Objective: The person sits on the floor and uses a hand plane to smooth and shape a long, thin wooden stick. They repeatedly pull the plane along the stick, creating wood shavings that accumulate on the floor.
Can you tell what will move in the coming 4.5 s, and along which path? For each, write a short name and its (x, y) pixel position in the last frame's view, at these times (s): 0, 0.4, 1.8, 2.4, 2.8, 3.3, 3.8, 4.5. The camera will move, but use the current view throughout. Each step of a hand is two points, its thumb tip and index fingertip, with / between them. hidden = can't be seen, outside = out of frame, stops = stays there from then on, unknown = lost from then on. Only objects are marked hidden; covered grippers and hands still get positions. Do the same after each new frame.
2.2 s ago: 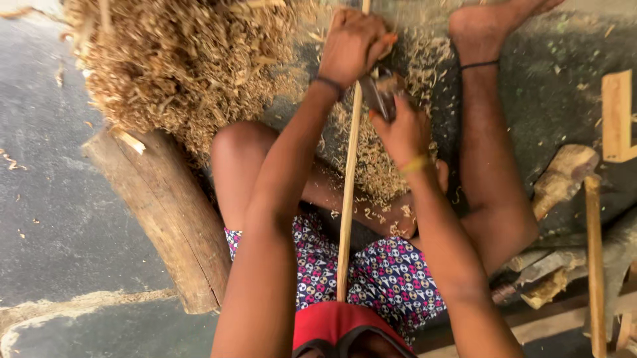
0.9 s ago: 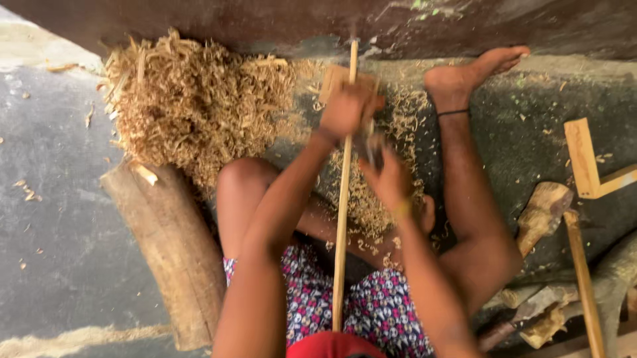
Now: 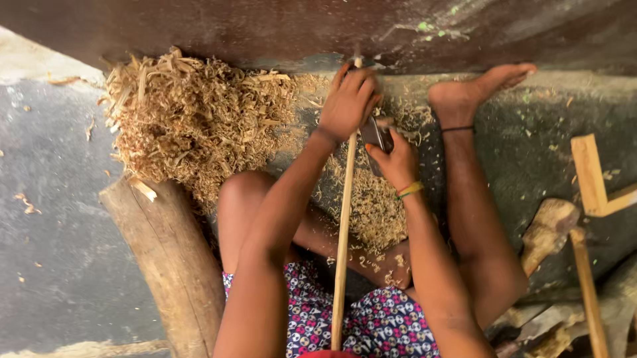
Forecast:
metal hand plane: (373, 127) (384, 222) (383, 232) (363, 229) (369, 126) (364, 221) (371, 162) (370, 151)
left hand: (377, 96)/(374, 83) (343, 180)/(346, 175) (349, 196)/(337, 195) (376, 195)/(366, 190) (375, 88)/(368, 91) (365, 181)/(362, 175) (368, 128)/(362, 121) (358, 122)/(349, 108)
right hand: (366, 147)/(379, 128) (382, 241)/(383, 226) (380, 255)/(387, 240) (361, 246)/(370, 239) (370, 149)/(381, 141) (361, 236)/(372, 225) (369, 185)/(380, 183) (367, 172)/(378, 162)

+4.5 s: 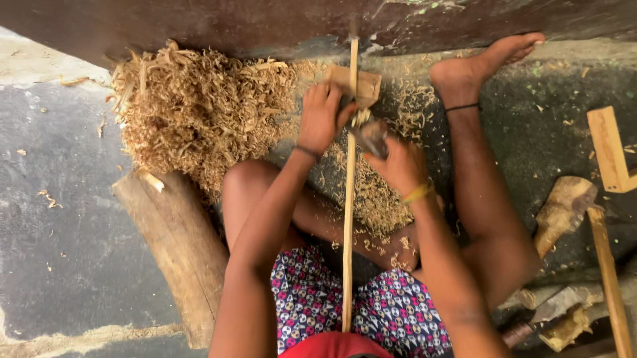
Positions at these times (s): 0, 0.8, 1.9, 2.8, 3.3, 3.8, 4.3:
metal hand plane: (367, 132) (363, 267) (364, 278) (364, 249) (369, 139) (365, 220) (369, 121)
left hand: (353, 103)/(343, 89) (360, 233)/(354, 218) (360, 244)/(357, 231) (361, 213)/(356, 198) (362, 110)/(356, 97) (358, 184)/(354, 167) (368, 88)/(358, 74)
right hand: (365, 154)/(376, 144) (360, 281)/(374, 253) (361, 296)/(378, 268) (359, 263)/(372, 243) (364, 166)/(377, 160) (358, 236)/(370, 219) (365, 146)/(375, 135)

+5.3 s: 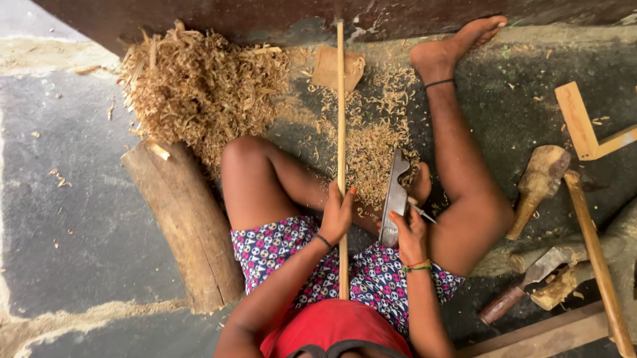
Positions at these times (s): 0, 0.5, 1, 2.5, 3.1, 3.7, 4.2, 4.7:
metal hand plane: (394, 199) (380, 194) (353, 201) (356, 107) (361, 184) (352, 169) (355, 150) (359, 156)
long thin wooden stick: (341, 161) (344, 157) (332, 117) stops
left hand: (352, 190)/(342, 179) (351, 186)/(350, 187) (365, 161)/(353, 145) (357, 72)/(354, 63) (358, 151)/(354, 149) (350, 135)/(347, 134) (348, 121)/(345, 119) (369, 125)/(365, 121)
right hand: (392, 215)/(394, 205) (379, 210)/(383, 198) (346, 220)/(356, 211) (354, 132)/(364, 125) (353, 196)/(366, 180) (347, 184)/(362, 164) (351, 170)/(364, 152) (353, 173)/(364, 165)

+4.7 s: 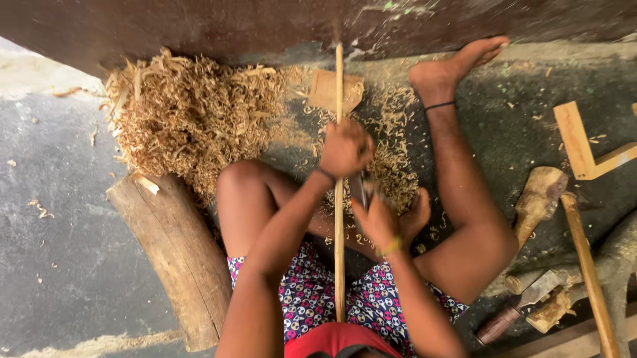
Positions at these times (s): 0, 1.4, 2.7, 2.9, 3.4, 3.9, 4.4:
metal hand plane: (359, 183) (345, 220) (348, 166) (348, 213) (350, 180) (356, 200) (349, 186)
left hand: (370, 152)/(365, 148) (356, 180)/(351, 181) (360, 137)/(353, 139) (360, 182)/(352, 181) (356, 147)/(347, 149) (368, 165)/(356, 170) (355, 151)/(346, 155)
right hand: (353, 201)/(364, 190) (331, 235)/(361, 202) (339, 194)/(358, 181) (338, 235)/(362, 209) (342, 205)/(363, 184) (346, 219)/(359, 202) (343, 208)/(365, 185)

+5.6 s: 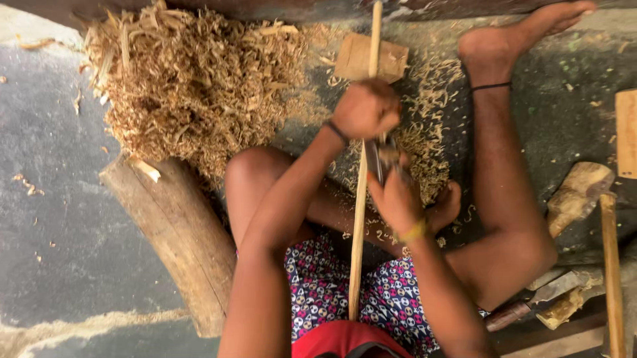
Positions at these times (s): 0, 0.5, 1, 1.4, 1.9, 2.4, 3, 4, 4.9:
metal hand plane: (380, 151) (386, 89) (386, 110) (410, 235) (398, 240) (406, 247) (418, 244) (419, 246) (412, 242)
left hand: (393, 113)/(385, 114) (406, 46)/(399, 43) (334, 141)/(333, 128) (358, 177)/(350, 153) (414, 213)/(405, 193) (386, 236)/(385, 206) (415, 244)/(415, 226) (416, 241)/(413, 237) (359, 249)/(354, 230)
right hand: (367, 176)/(389, 157) (375, 110)/(397, 101) (378, 134)/(388, 122) (416, 261)/(402, 229) (417, 251)/(376, 252) (427, 257)/(380, 265) (434, 252)/(389, 260) (437, 258)/(390, 263) (428, 255)/(384, 254)

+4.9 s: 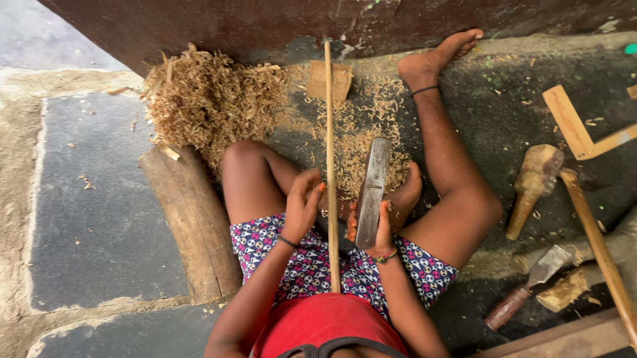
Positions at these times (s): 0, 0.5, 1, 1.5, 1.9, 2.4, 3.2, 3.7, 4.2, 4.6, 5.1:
metal hand plane: (373, 193) (378, 191) (372, 193) (361, 192) (342, 210) (337, 211) (333, 225) (342, 206) (348, 222) (348, 141) (349, 202)
left hand: (322, 189)/(319, 177) (335, 218)/(332, 208) (333, 214)/(342, 216) (313, 198)/(316, 192) (351, 184)/(338, 161) (341, 178)/(340, 175) (336, 195)/(329, 193) (343, 178)/(339, 175) (350, 188)/(346, 185) (347, 112)/(345, 115) (352, 170)/(347, 168)
right hand: (388, 201)/(352, 208) (391, 202)/(356, 206) (385, 204)/(355, 207) (360, 212)/(357, 209) (339, 230)/(360, 212) (335, 235)/(354, 207) (334, 249)/(345, 219) (340, 226)/(351, 200) (343, 239)/(357, 219) (342, 161)/(353, 141) (347, 220)/(358, 198)

